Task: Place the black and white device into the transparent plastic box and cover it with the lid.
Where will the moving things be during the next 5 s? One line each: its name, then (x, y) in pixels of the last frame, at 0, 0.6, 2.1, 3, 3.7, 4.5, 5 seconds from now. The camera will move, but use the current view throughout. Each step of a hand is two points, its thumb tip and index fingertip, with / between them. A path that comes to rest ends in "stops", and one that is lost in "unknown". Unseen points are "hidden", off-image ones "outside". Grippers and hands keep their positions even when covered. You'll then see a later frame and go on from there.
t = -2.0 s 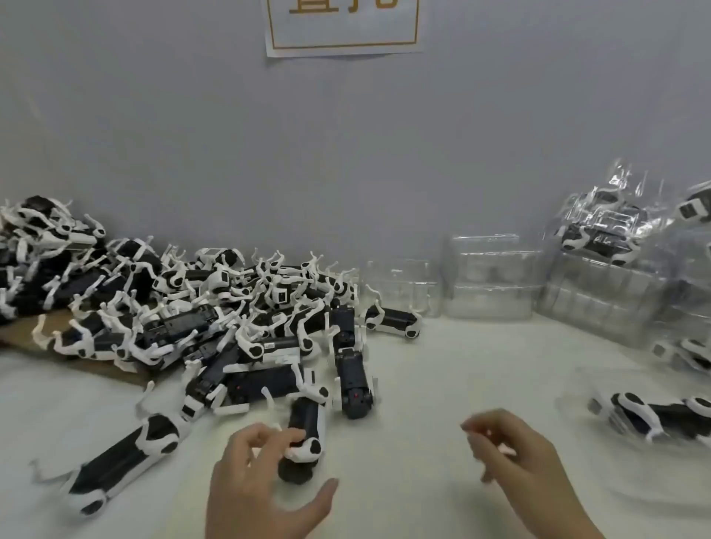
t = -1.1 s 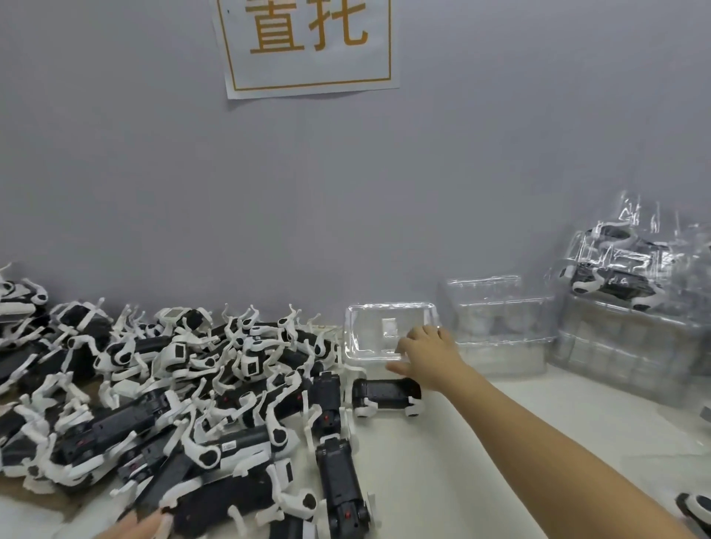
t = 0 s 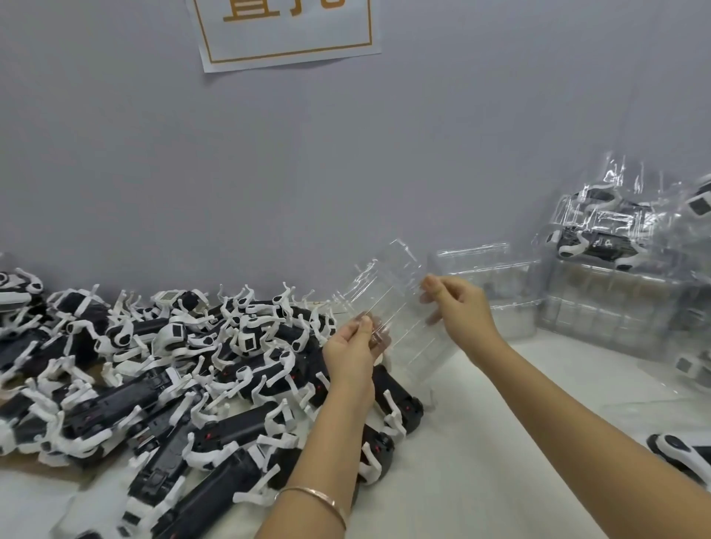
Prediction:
transparent plastic box: (400, 311) (496, 406) (486, 519) (506, 489) (468, 486) (471, 487) (471, 475)
black and white robot dog: (372, 450) (372, 450) (545, 300) (536, 341) (499, 355) (454, 395) (452, 426)
transparent plastic box: (387, 315) (385, 335) (377, 329) stops
transparent plastic box: (387, 315) (385, 335) (377, 329) stops
left hand: (368, 322)/(373, 317) (356, 325)/(344, 308) (502, 494)/(499, 368) outside/(440, 456) (480, 531)/(388, 372) (457, 492)/(416, 346) (419, 529)/(408, 391)
right hand: (427, 273)/(420, 287) (550, 389)/(525, 387) (522, 287)/(541, 269) (514, 351)/(525, 313) (496, 344)/(494, 301) (447, 401)/(421, 368) (447, 431)/(422, 408)

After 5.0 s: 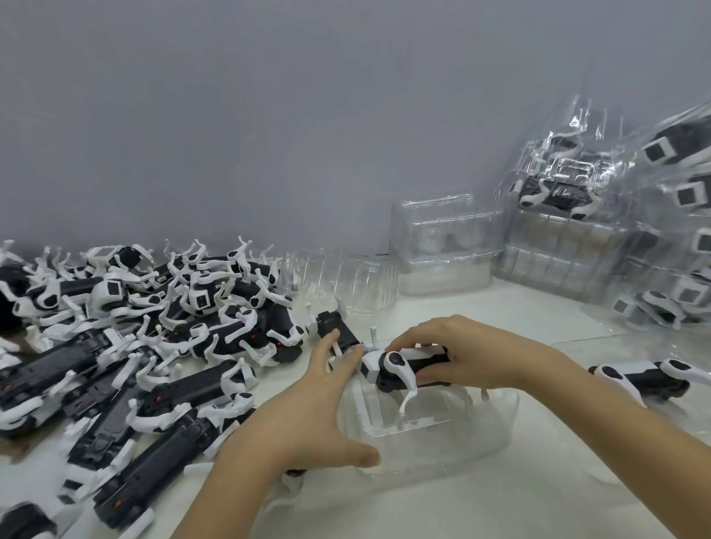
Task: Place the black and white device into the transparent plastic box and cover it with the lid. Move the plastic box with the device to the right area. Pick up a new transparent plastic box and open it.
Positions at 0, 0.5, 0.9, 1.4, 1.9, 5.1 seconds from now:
transparent plastic box: (431, 413) (433, 413) (424, 409) (410, 408) (414, 406) (557, 331)
black and white robot dog: (413, 370) (412, 372) (412, 382) (404, 391) (410, 390) (591, 331)
left hand: (380, 467)/(371, 339) (370, 458)/(364, 341) (373, 457)/(356, 337) (343, 454)/(343, 340) (357, 442)/(337, 330) (364, 318)/(361, 291)
right hand: (409, 375)/(384, 356) (408, 375)/(382, 358) (393, 381)/(370, 360) (436, 340)/(418, 305) (462, 366)/(442, 323) (459, 313)/(456, 294)

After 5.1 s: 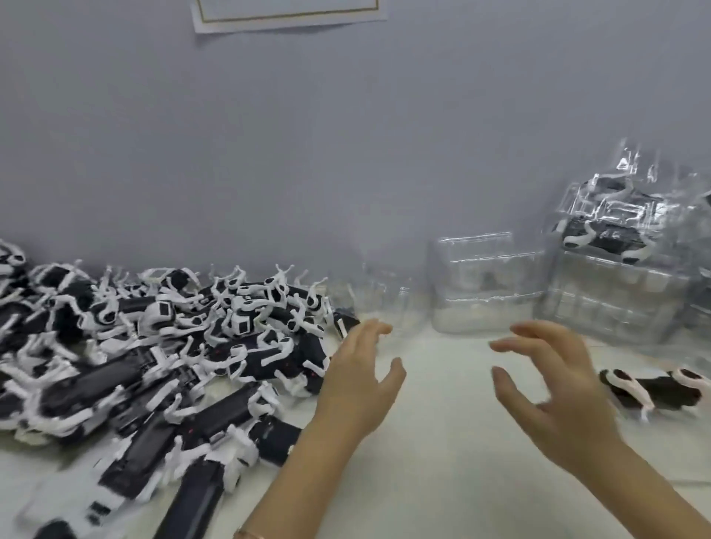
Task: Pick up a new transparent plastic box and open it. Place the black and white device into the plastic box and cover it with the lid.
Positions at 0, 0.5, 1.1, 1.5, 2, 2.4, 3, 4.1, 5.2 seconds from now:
transparent plastic box: (380, 302) (366, 290) (367, 289) (453, 255) (511, 272) (495, 324) (417, 485) (433, 503) (433, 503)
black and white robot dog: (276, 439) (276, 439) (276, 439) (276, 439) (276, 439) (276, 439) (276, 439) (309, 399) (405, 328)
transparent plastic box: (380, 302) (365, 290) (366, 292) (368, 300) (440, 361) (450, 333) (476, 355) stops
left hand: (396, 356)/(395, 328) (367, 326)/(369, 319) (360, 301)/(363, 296) (347, 305)/(351, 301) (429, 402)/(422, 421) (481, 376)/(431, 311) (344, 353)/(359, 331) (353, 376)/(331, 319) (369, 289)/(379, 274)
right hand: (498, 360)/(495, 340) (375, 282)/(386, 291) (386, 272)/(392, 287) (475, 245)/(466, 254) (556, 275)/(542, 275) (529, 332)/(517, 319) (447, 536)/(452, 504) (515, 363)/(499, 346) (407, 327)/(382, 318)

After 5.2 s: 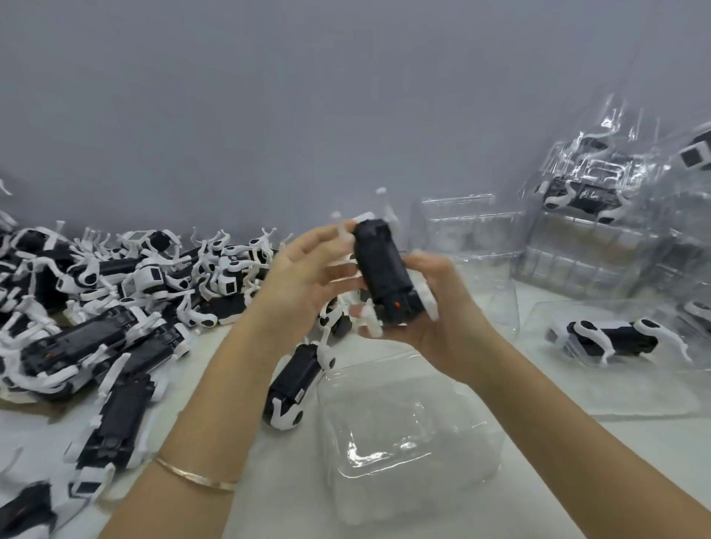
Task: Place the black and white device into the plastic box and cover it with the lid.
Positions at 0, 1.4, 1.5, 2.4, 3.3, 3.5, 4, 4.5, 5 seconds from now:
transparent plastic box: (409, 433) (407, 401) (407, 402) (411, 407) (423, 393) (414, 388) (481, 324) (465, 341) (459, 316)
black and white robot dog: (384, 272) (479, 301) (472, 297) (406, 385) (415, 381) (410, 384) (461, 315) (436, 335) (467, 311)
left hand: (351, 239)/(361, 225) (418, 484)/(355, 331) (409, 469)/(333, 338) (377, 420)/(335, 339) (385, 412)/(340, 319) (390, 424)/(355, 327) (411, 346)/(411, 290) (458, 341)/(430, 327) (335, 307)/(347, 276)
right hand: (387, 276)/(364, 272) (492, 316)/(470, 280) (485, 316)/(468, 275) (406, 368)/(392, 341) (458, 401)/(482, 322) (445, 415)/(462, 316) (464, 337)/(400, 354) unknown

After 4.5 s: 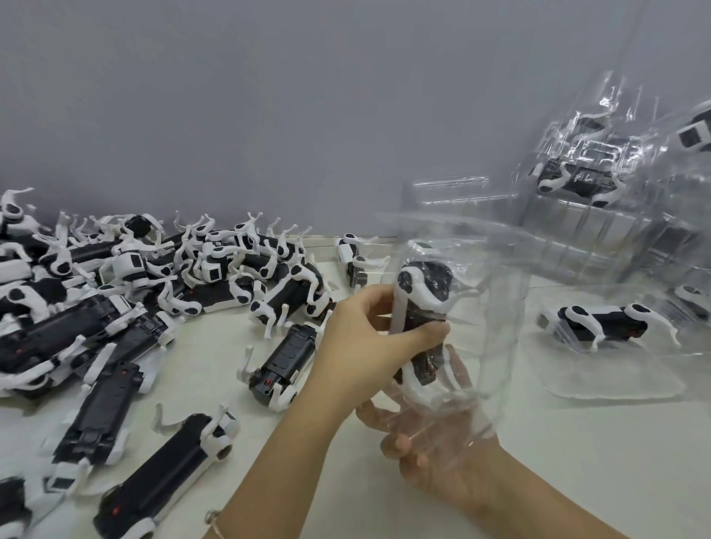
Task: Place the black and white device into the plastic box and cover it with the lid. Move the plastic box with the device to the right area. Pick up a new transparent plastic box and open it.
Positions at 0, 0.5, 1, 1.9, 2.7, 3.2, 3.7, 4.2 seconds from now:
transparent plastic box: (455, 328) (450, 302) (423, 348) (529, 393) outside (689, 394) stops
black and white robot dog: (425, 322) (457, 297) (420, 334) (511, 392) outside (689, 375) stops
transparent plastic box: (445, 287) (445, 287) (445, 287) (445, 287) (445, 287) (445, 287) (425, 291) (363, 277)
transparent plastic box: (446, 292) (446, 292) (446, 292) (446, 292) (446, 292) (446, 292) (423, 292) (368, 282)
left hand: (449, 328)/(420, 314) (322, 293)/(334, 261) (395, 329)/(363, 264) (460, 369)/(435, 360) (639, 350)/(583, 317) (422, 305)/(404, 281) (331, 313)/(328, 282) (335, 273)/(338, 278)

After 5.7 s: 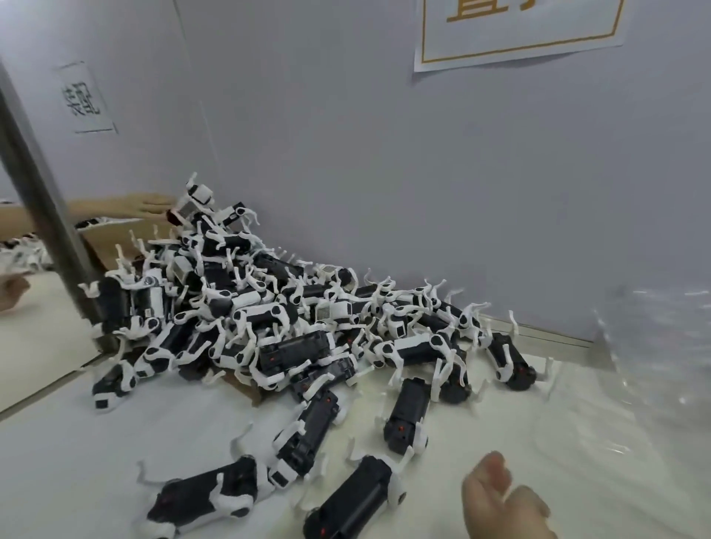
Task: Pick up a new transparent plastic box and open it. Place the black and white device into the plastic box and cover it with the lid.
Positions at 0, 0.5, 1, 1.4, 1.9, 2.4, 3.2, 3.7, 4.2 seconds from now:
black and white robot dog: (294, 351) (379, 361) (523, 379) outside outside (688, 482) (593, 516) (586, 528) (591, 531)

